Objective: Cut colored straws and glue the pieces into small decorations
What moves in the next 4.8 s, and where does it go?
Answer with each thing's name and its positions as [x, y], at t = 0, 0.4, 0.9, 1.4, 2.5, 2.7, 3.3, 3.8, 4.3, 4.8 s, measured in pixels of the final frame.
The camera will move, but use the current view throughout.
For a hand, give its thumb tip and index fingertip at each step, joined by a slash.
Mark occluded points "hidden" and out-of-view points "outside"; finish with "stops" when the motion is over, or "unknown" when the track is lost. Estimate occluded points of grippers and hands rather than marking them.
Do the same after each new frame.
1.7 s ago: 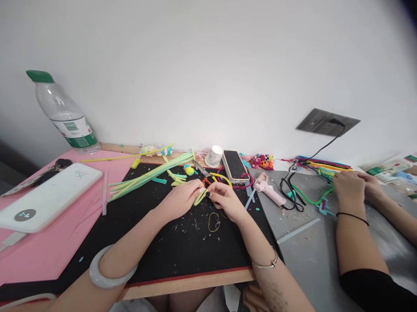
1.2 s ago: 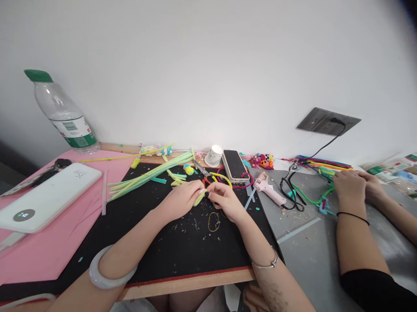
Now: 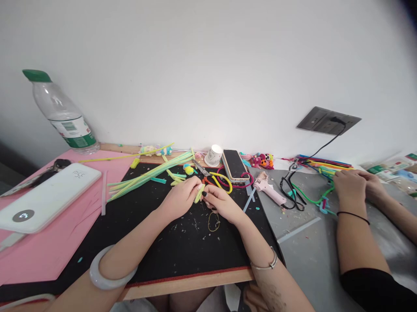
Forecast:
folded yellow-green pipe cleaner piece: [199, 194] [200, 194] [204, 192] [204, 192] [203, 194] [203, 197] [204, 201] [207, 193] [206, 191] [205, 188]
left hand: [200, 185]/[199, 192] [201, 186]/[198, 193] [202, 189]/[199, 198] [202, 190]/[198, 198] [202, 192]/[199, 199] [202, 194]/[198, 200] [204, 197]/[200, 205] [204, 193]/[201, 201] [205, 193]/[201, 201] [204, 191]/[197, 199]
right hand: [203, 194]/[205, 200] [204, 194]/[206, 200] [207, 193]/[211, 198] [207, 192]/[210, 197] [207, 195]/[210, 200] [207, 196]/[210, 201] [210, 203]/[209, 205] [211, 194]/[213, 198] [209, 191]/[213, 196] [208, 194]/[209, 202]

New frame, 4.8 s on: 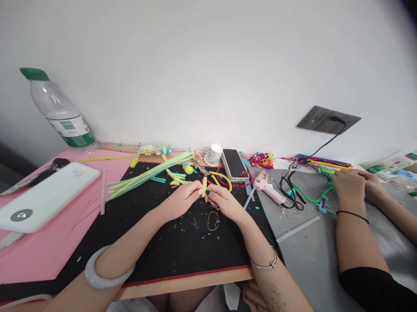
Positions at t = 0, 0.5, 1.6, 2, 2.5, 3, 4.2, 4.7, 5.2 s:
right hand: [207, 193]/[209, 201] [207, 194]/[208, 203] [206, 196]/[208, 202] [206, 196]/[208, 203] [209, 190]/[210, 198] [213, 184]/[213, 189] [214, 182]/[213, 183] [206, 191]/[206, 187] [206, 190]/[208, 190]

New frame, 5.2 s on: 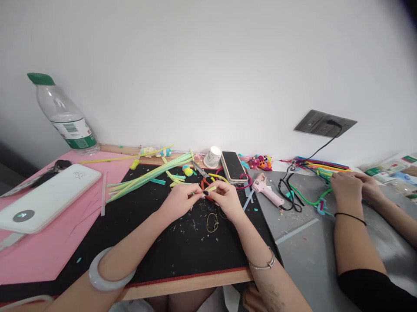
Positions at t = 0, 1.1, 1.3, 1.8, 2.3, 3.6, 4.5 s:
folded yellow-green pipe cleaner piece: [210, 189] [193, 187] stops
folded mint-green pipe cleaner piece: hidden [194, 192] [191, 190] [192, 188] [193, 186] [182, 172] [197, 181]
left hand: [202, 194]/[198, 201] [172, 173]/[171, 178] [170, 172]/[166, 179] [188, 183]/[186, 186] [192, 185]/[191, 184] [185, 172]/[183, 178] [192, 181]/[194, 186]
right hand: [206, 192]/[207, 191] [199, 183]/[197, 185] [195, 191]/[196, 189] [199, 193]/[195, 189] [199, 188]/[198, 189] [204, 181]/[202, 182] [207, 178]/[205, 182]

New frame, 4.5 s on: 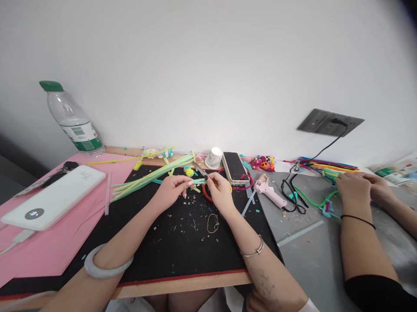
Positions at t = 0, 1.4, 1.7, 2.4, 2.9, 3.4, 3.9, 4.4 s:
pink hot glue gun: [267, 191] [267, 191] [264, 185] [270, 176] [245, 171] [221, 180] stops
right hand: [207, 178]/[205, 182] [254, 171]/[251, 165] [265, 188]/[268, 180] [266, 186]/[272, 179] [236, 177]/[234, 179] [217, 188]/[215, 185] [215, 189]/[212, 181] [217, 189]/[214, 184]

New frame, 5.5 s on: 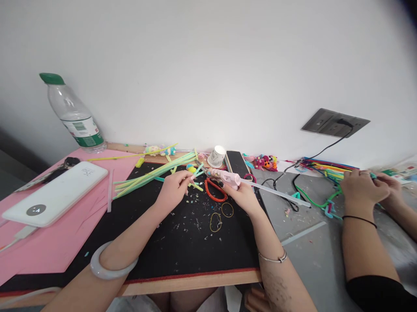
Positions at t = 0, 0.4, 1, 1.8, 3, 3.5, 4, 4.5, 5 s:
folded mint-green pipe cleaner piece: [197, 172] [197, 172] [197, 172] [198, 173] [197, 172] [197, 172] [200, 172] [207, 183] [207, 187]
pink hot glue gun: [228, 179] [230, 178] [227, 179] [222, 182] [241, 172] [269, 174] [264, 184] [269, 187] [269, 187]
left hand: [191, 177]/[195, 181] [191, 177]/[195, 181] [192, 177]/[195, 182] [192, 177]/[195, 183] [191, 177]/[194, 181] [192, 176]/[195, 181] [193, 177]/[196, 182] [201, 186]/[200, 194] [203, 187]/[202, 194]
right hand: [224, 184]/[221, 181] [226, 183]/[223, 178] [223, 185]/[218, 180] [218, 189]/[214, 181] [236, 177]/[233, 170] [269, 187]/[270, 176] [273, 187]/[276, 179] [217, 184]/[215, 172] [209, 187]/[203, 183]

